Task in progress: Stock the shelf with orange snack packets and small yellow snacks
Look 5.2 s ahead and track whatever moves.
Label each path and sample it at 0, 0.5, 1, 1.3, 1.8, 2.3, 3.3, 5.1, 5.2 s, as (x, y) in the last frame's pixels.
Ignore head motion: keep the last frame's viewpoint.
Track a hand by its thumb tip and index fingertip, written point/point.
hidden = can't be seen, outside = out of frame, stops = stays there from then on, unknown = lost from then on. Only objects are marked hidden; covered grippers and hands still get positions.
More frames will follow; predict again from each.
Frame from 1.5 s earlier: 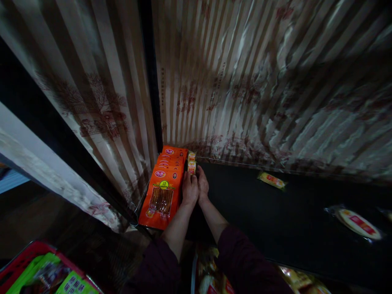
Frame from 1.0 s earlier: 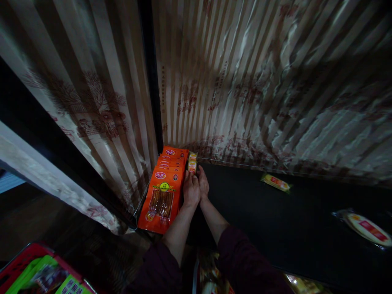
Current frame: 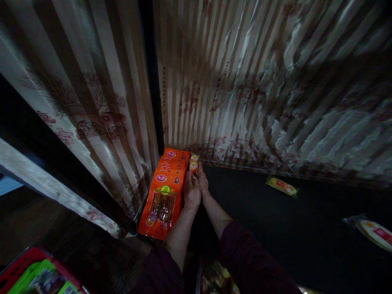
left hand: (193, 177)/(191, 172) (193, 175)/(191, 170) (193, 176)/(192, 171) (196, 179)/(194, 173) (205, 213)/(210, 205) outside outside outside outside
right hand: (192, 173)/(196, 162) (196, 165)/(199, 161) (200, 159)/(196, 158) (205, 164)/(202, 163) (216, 198)/(208, 192) outside/(217, 278) outside unknown

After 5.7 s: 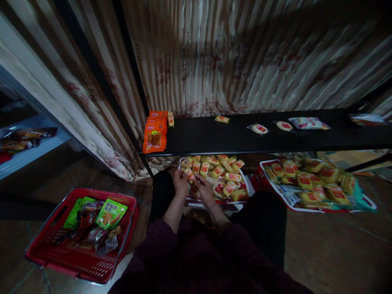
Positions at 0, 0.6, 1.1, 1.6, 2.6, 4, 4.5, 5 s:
small yellow snack packet with red label: (189, 175) (190, 171) (190, 171) (192, 170) (189, 172) (187, 175) (185, 167) (181, 157)
right hand: (193, 179)/(193, 175) (193, 177)/(194, 172) (196, 176)/(196, 170) (193, 175)/(195, 168) (194, 177)/(191, 171) (192, 180)/(185, 172) (188, 173)/(187, 166) (182, 165)/(183, 160)

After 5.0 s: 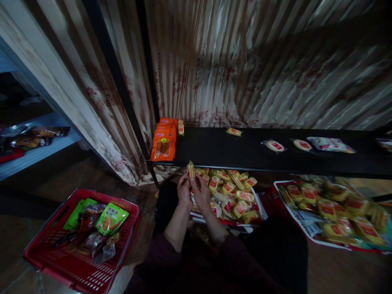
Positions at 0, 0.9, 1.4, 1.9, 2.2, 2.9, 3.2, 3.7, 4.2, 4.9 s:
small yellow snack packet with red label: (191, 171) (187, 167) (186, 164) (184, 160) (183, 157) (183, 153) (184, 151) (184, 147) (183, 144) (183, 138)
left hand: (190, 178)/(188, 174) (187, 175)/(182, 169) (183, 170)/(182, 167) (181, 167)/(182, 164) (180, 164)/(181, 161) (180, 159)/(180, 156) (180, 158)/(182, 154) (182, 154)/(182, 149) (182, 149)/(181, 146) (183, 143)/(184, 141)
right hand: (193, 179)/(193, 174) (190, 173)/(190, 171) (189, 169)/(188, 166) (188, 166)/(187, 163) (186, 163)/(186, 160) (186, 159)/(185, 156) (186, 156)/(185, 154) (186, 152)/(185, 150) (185, 149)/(185, 147) (186, 145)/(185, 142)

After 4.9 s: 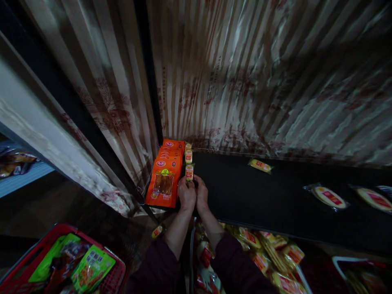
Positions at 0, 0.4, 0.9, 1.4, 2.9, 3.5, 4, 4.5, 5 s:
small yellow snack packet with red label: (189, 172) (188, 169) (189, 165) (189, 164) (188, 160) (186, 163) stops
left hand: (189, 182)/(190, 177) (189, 178)/(190, 173) (189, 173)/(191, 169) (190, 173)/(190, 167) (189, 175)/(190, 164) (189, 176)/(190, 166) (196, 183)/(197, 176) (211, 222)/(214, 210) (215, 267)/(217, 251)
right hand: (192, 184)/(192, 177) (192, 179)/(191, 172) (192, 175)/(191, 169) (192, 175)/(191, 169) (195, 159)/(191, 158) (195, 164)/(193, 162) (199, 174)/(195, 172) (211, 207)/(205, 203) (218, 256)/(208, 250)

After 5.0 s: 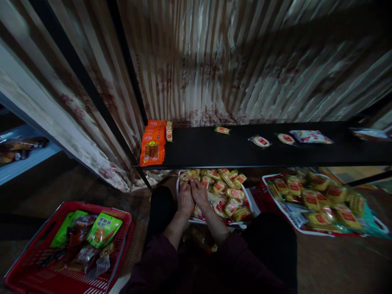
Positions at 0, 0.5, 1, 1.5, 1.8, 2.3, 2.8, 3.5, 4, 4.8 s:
left hand: (191, 189)/(193, 182) (185, 186)/(185, 175) (186, 181)/(186, 173) (188, 184)/(186, 176) (185, 188)/(188, 182) (185, 197)/(190, 187) (184, 194)/(186, 186) (186, 190)/(184, 183) (190, 191)/(189, 186) (188, 188)/(185, 183)
right hand: (192, 180)/(187, 181) (193, 185)/(190, 181) (191, 179)/(190, 175) (195, 180)/(193, 175) (197, 180)/(195, 177) (194, 184)/(195, 182) (195, 186)/(196, 182) (197, 181)/(197, 178) (197, 181)/(196, 177) (193, 186)/(192, 180)

